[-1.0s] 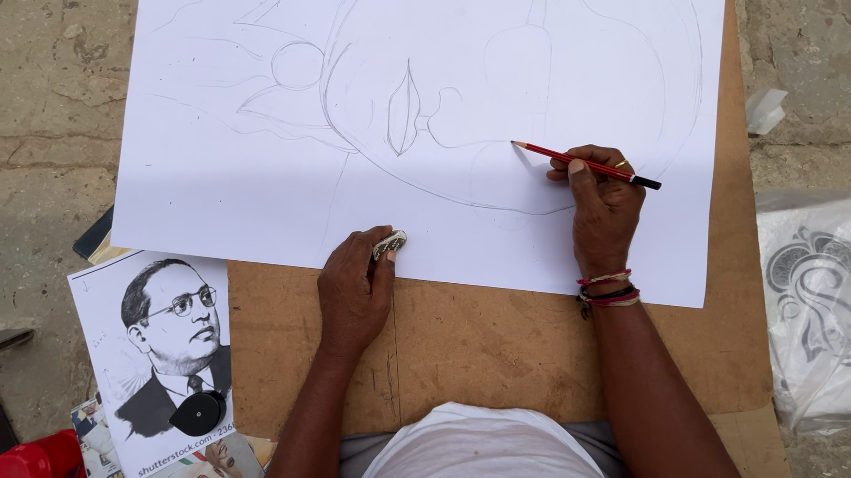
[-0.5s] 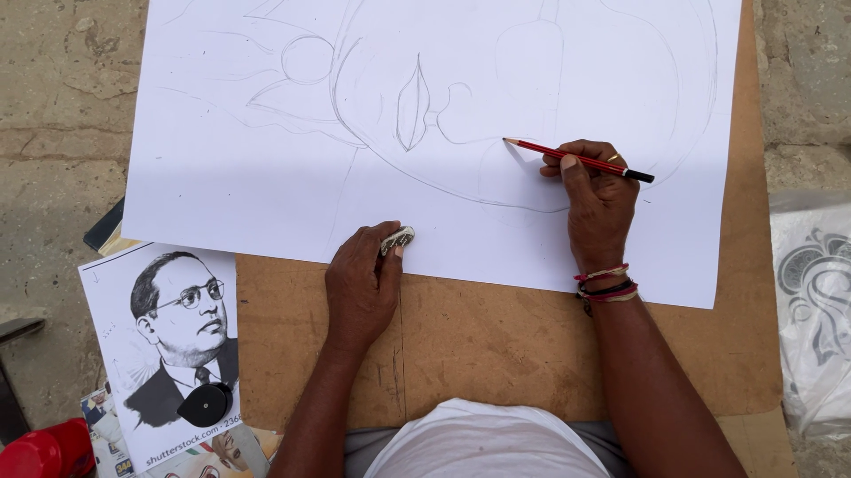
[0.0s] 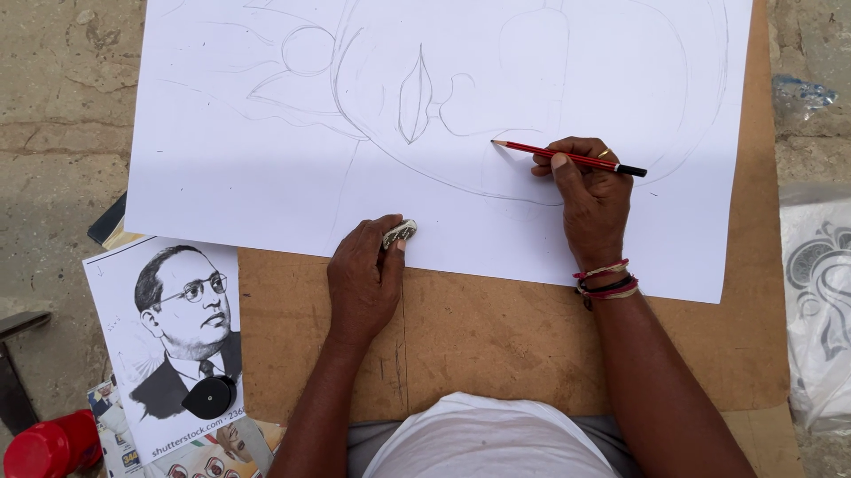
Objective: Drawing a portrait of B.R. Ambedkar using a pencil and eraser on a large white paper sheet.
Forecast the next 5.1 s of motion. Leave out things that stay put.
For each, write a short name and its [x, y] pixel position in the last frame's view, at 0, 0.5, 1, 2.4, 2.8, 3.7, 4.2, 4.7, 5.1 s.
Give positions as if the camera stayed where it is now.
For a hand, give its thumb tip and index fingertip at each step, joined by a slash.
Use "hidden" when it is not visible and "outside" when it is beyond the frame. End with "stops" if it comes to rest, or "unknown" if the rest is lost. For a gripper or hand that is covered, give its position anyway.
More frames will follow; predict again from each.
red pencil with black end: [569, 157] [567, 165] [567, 182] [591, 223] [607, 232] [634, 236] [636, 239] [643, 212] [645, 159]
right hand: [559, 155]/[551, 150] [556, 162]/[548, 158] [556, 179]/[549, 173] [580, 223]/[573, 215] [595, 232]/[589, 224] [620, 233]/[616, 227] [622, 235]/[618, 228] [633, 208]/[626, 202] [633, 150]/[628, 148]

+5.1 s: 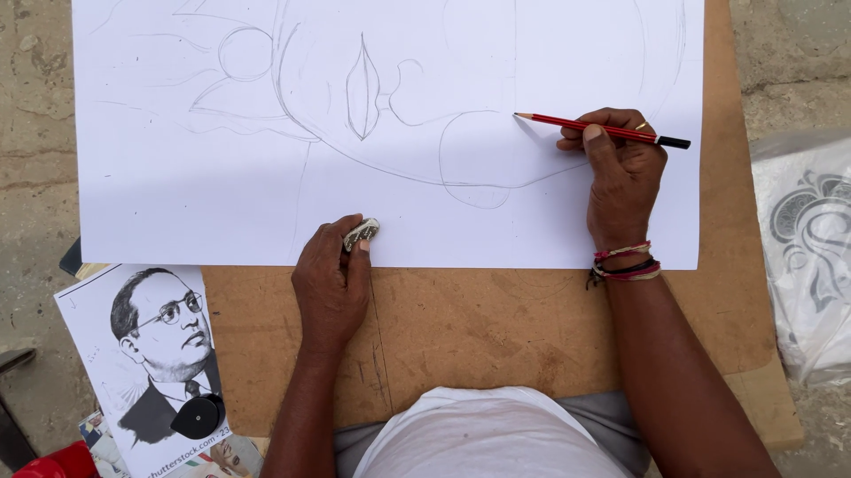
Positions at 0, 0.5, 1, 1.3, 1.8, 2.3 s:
red pencil with black end: [602, 130] [576, 122] [596, 136] [599, 143] [602, 158] [603, 181]
right hand: [589, 123]/[584, 121] [565, 117]/[558, 115] [583, 131]/[578, 129] [586, 137]/[581, 135] [589, 152]/[584, 149] [591, 176]/[585, 172]

